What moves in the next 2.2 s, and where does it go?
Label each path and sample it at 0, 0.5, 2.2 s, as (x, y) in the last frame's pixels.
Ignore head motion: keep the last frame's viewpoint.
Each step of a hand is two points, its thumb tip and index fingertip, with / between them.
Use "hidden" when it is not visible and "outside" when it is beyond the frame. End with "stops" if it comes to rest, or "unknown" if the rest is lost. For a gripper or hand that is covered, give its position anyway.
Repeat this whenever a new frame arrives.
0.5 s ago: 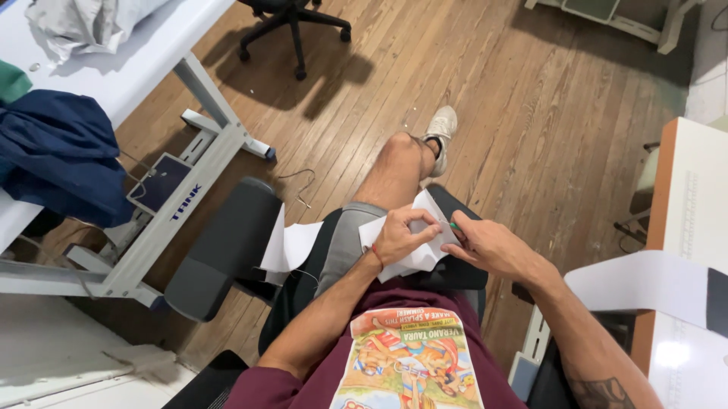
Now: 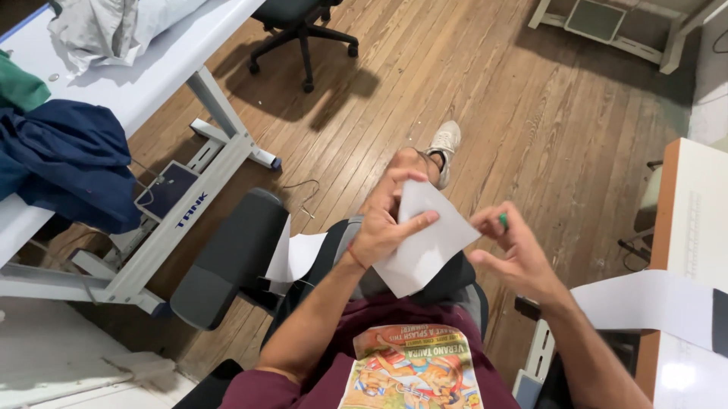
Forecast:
white and black fabric piece: (425, 241) (418, 238) (247, 185)
green thread snips: (502, 220) (531, 174) (357, 197)
left hand: (437, 216)/(424, 174) (418, 227)/(409, 149) (229, 163)/(220, 167)
right hand: (466, 258)/(498, 237) (472, 194)/(515, 176) (334, 226)/(349, 201)

